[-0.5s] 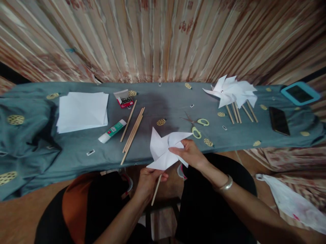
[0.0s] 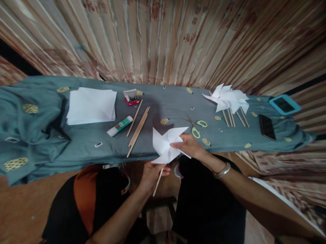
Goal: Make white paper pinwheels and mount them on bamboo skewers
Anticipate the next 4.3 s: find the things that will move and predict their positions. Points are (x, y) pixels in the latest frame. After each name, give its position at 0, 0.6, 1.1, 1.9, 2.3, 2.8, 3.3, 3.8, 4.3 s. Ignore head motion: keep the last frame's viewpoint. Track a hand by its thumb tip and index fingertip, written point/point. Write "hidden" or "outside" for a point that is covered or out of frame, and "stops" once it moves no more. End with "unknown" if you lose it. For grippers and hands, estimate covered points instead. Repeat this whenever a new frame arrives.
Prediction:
white paper pinwheel: (170, 144) (185, 115) (177, 122) (166, 124) (166, 125) (167, 123) (169, 120) (165, 118) (166, 119)
bamboo skewer: (162, 150) (162, 122) (162, 111) stops
metal thumbtack: (170, 144) (186, 114) (178, 122) (167, 124) (166, 125) (167, 123) (169, 119) hidden hidden
right hand: (171, 145)/(171, 145) (187, 116)/(187, 115) (179, 122)/(178, 121) (169, 125)/(167, 123) (168, 125)/(166, 123) (171, 123)/(169, 119) (171, 120)/(171, 117) (165, 120)/(166, 117) (167, 121)/(166, 118)

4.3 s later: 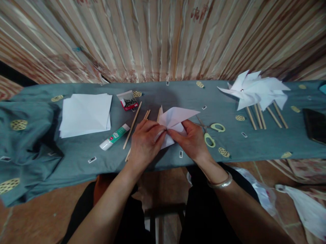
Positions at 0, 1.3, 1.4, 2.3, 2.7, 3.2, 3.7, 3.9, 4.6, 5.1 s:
white paper pinwheel: (168, 127) (171, 128) (171, 128) (176, 127) (192, 127) (191, 126) (179, 131) (177, 131) (177, 133) (176, 134)
left hand: (165, 132)/(166, 129) (167, 134)/(169, 132) (168, 134)/(169, 133) (161, 131)/(163, 129) (156, 133)/(160, 132) (167, 130)/(171, 130) (162, 128)/(161, 120) (159, 129)/(158, 123) (159, 137)/(167, 131) (160, 139)/(166, 132)
right hand: (169, 130)/(169, 126) (171, 132)/(171, 128) (171, 132)/(171, 129) (179, 128)/(178, 126) (195, 127)/(194, 122) (193, 127)/(193, 121) (182, 131)/(182, 126) (180, 132)/(179, 126) (178, 134)/(178, 129) (177, 134)/(177, 129)

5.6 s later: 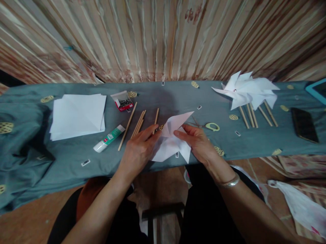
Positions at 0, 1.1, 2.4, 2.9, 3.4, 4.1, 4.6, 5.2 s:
white paper pinwheel: (172, 134) (172, 141) (170, 140) (172, 134) (179, 133) (174, 136) (173, 137) (172, 139)
left hand: (155, 141)/(161, 133) (174, 145)/(163, 125) (173, 143)/(162, 124) (159, 132)/(160, 131) (158, 142)/(157, 136) (166, 142)/(163, 143) (165, 142)/(163, 143) (166, 142)/(161, 132)
right hand: (173, 133)/(172, 130) (173, 141)/(171, 132) (170, 140)/(170, 131) (176, 132)/(175, 127) (181, 131)/(181, 126) (175, 136)/(176, 129) (175, 137)/(173, 128) (174, 139)/(174, 129)

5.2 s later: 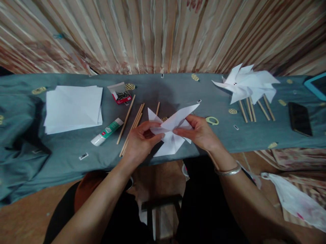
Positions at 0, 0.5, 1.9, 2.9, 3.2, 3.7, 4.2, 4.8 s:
white paper pinwheel: (171, 131) (168, 128) (160, 121) (161, 122) (162, 123) (133, 112) (95, 110) (116, 118)
left hand: (165, 134)/(160, 125) (174, 136)/(168, 130) (160, 123)/(156, 120) (161, 123)/(157, 122) (163, 125)/(158, 123) (136, 115)/(131, 110) (101, 114)/(95, 104) (114, 119)/(116, 114)
right hand: (173, 132)/(173, 122) (170, 127)/(172, 120) (176, 116)/(172, 117) (172, 120)/(168, 120) (174, 121)/(168, 121) (188, 111)/(178, 115) (169, 126)/(166, 125) (154, 128)/(153, 124)

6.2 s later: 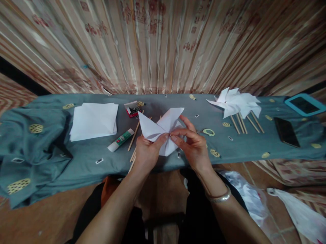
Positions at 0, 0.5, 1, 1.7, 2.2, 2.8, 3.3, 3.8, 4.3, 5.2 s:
white paper pinwheel: (167, 133) (168, 133) (169, 134) (169, 135) (168, 136) (168, 136) (168, 135) (166, 133) (173, 138) (170, 138)
left hand: (169, 134)/(166, 132) (170, 135)/(166, 133) (172, 137)/(167, 133) (170, 139)/(169, 135) (170, 138)/(166, 136) (171, 138)/(167, 135) (172, 139)/(170, 135) (173, 138)/(169, 134) (175, 141)/(172, 138) (170, 140)/(169, 137)
right hand: (172, 137)/(172, 136) (173, 138)/(173, 136) (174, 138)/(174, 137) (173, 140)/(173, 138) (172, 139)/(173, 139) (172, 140)/(172, 138) (172, 140)/(173, 139) (172, 139)/(178, 128) (177, 141)/(185, 117) (173, 139)/(180, 120)

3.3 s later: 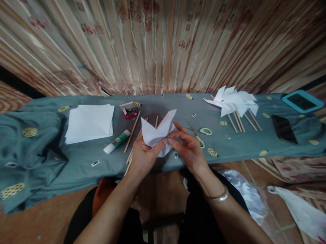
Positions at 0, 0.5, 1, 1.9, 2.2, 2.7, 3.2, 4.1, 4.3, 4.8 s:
right hand: (167, 140)/(168, 139) (167, 139)/(173, 128) (171, 142)/(180, 116) (168, 139)/(175, 120) (166, 136)/(173, 119) (166, 134)/(172, 118) (165, 134)/(171, 119) (165, 134)/(171, 122) (165, 134)/(170, 123) (165, 134)/(169, 124)

